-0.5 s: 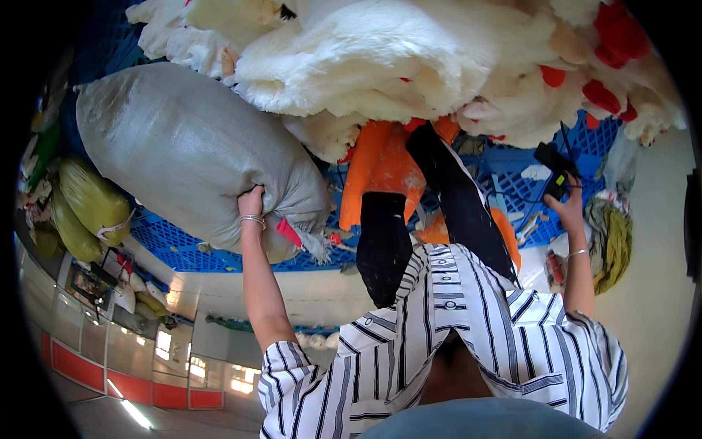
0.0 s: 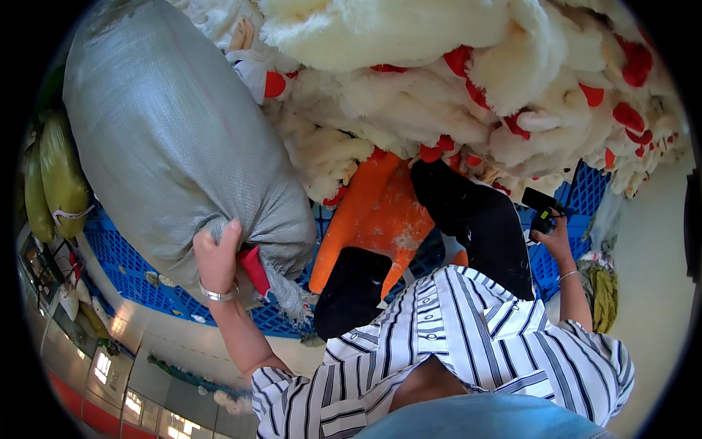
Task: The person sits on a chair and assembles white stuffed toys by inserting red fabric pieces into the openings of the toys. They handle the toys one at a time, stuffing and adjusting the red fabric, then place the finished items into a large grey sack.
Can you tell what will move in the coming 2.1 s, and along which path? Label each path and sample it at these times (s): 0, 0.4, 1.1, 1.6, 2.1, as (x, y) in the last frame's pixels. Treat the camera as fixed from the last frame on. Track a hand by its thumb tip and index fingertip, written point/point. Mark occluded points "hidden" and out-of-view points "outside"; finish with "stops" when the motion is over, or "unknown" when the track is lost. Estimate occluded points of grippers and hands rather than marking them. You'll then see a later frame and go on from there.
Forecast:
large grey woven sack: (181, 143) (212, 174) (229, 172) (230, 180) (230, 180)
black handheld device with cable: (542, 210) (525, 214) (510, 219) (502, 222) (501, 222)
left hand: (232, 222)/(231, 240) (217, 215)/(212, 226) (204, 219)/(197, 212) (244, 258)/(245, 247) (252, 269)/(252, 259)
right hand: (536, 234)/(548, 209) (519, 235)/(532, 213) (501, 228)/(514, 215) (492, 235)/(504, 219) (491, 237)/(504, 221)

